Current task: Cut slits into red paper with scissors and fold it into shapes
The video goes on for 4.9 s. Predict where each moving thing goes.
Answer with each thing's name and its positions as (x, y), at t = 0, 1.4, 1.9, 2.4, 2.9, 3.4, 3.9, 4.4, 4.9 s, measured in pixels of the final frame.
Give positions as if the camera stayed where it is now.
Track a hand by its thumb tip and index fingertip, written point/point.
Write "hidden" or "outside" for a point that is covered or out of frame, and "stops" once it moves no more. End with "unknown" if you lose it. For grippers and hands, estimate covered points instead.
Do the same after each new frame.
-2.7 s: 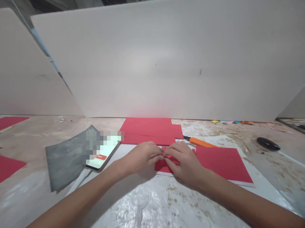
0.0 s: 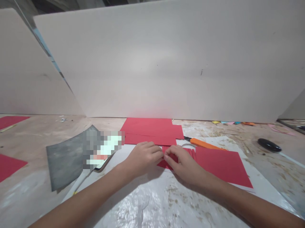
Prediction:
left hand: (159, 154)/(158, 160) (159, 154)/(159, 160) (163, 155)/(162, 159) (164, 160)/(166, 150) (161, 165)/(164, 160) (159, 160)/(162, 161) (158, 169)/(157, 172) (165, 161)/(163, 161) (166, 158)/(168, 154)
right hand: (166, 155)/(168, 162) (166, 155)/(166, 161) (167, 157)/(164, 158) (168, 158)/(165, 159) (171, 162)/(167, 147) (172, 178)/(165, 147) (172, 183)/(164, 151) (172, 184)/(168, 164) (167, 163)/(164, 162)

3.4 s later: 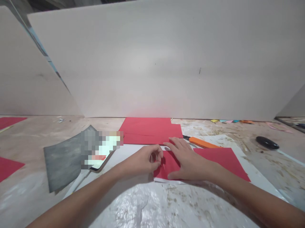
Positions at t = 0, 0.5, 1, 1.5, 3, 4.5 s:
left hand: (158, 160)/(160, 160) (156, 169)/(155, 172) (163, 160)/(162, 160) (164, 157)/(166, 154) (163, 157)/(165, 157) (164, 156)/(166, 161)
right hand: (170, 177)/(164, 146) (171, 182)/(163, 150) (170, 183)/(167, 163) (165, 162)/(163, 161) (166, 159)/(163, 161) (167, 158)/(163, 159)

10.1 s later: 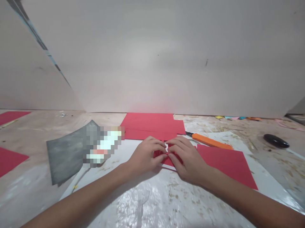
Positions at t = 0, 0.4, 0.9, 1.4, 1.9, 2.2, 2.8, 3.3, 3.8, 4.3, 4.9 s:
left hand: (167, 155)/(168, 155) (167, 154)/(170, 153) (167, 154)/(171, 154) (166, 153)/(170, 154) (161, 157)/(169, 156) (160, 157)/(167, 161) (162, 156)/(172, 160) (167, 154)/(171, 152) (163, 145)/(165, 144) (161, 155)/(166, 154) (161, 154)/(170, 152)
right hand: (172, 154)/(169, 157) (172, 154)/(167, 156) (171, 154)/(167, 156) (167, 156)/(166, 153) (170, 153)/(167, 157) (170, 154)/(168, 159) (171, 156)/(169, 160) (169, 155)/(167, 159) (169, 161)/(167, 165) (168, 158)/(167, 149) (166, 160)/(162, 156)

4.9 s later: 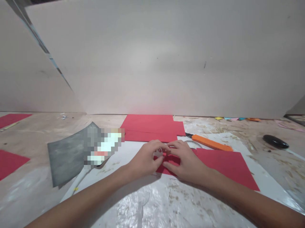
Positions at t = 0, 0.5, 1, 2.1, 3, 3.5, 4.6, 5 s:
left hand: (161, 156)/(170, 153) (166, 156)/(171, 156) (167, 156)/(171, 154) (166, 159)/(167, 160) (165, 159)/(167, 159) (165, 158)/(167, 157) (165, 155)/(166, 156) (166, 156)/(169, 158)
right hand: (166, 162)/(162, 157) (169, 160)/(162, 158) (170, 159)/(164, 161) (169, 159)/(164, 161) (169, 159)/(164, 162) (167, 159)/(165, 161) (169, 156)/(167, 159) (170, 155)/(167, 159)

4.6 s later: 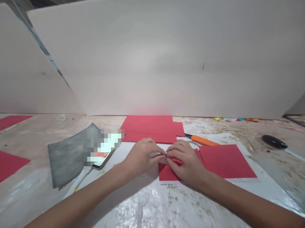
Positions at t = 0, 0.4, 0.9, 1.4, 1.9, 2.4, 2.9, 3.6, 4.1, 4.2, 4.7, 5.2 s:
left hand: (164, 156)/(165, 156) (165, 156)/(168, 159) (164, 153)/(167, 155) (165, 156)/(168, 156) (165, 159)/(168, 159) (164, 157)/(166, 157) (163, 156)/(167, 157) (165, 158)/(167, 158) (165, 157)/(168, 160) (165, 158)/(168, 160) (165, 156)/(169, 159) (165, 156)/(171, 164)

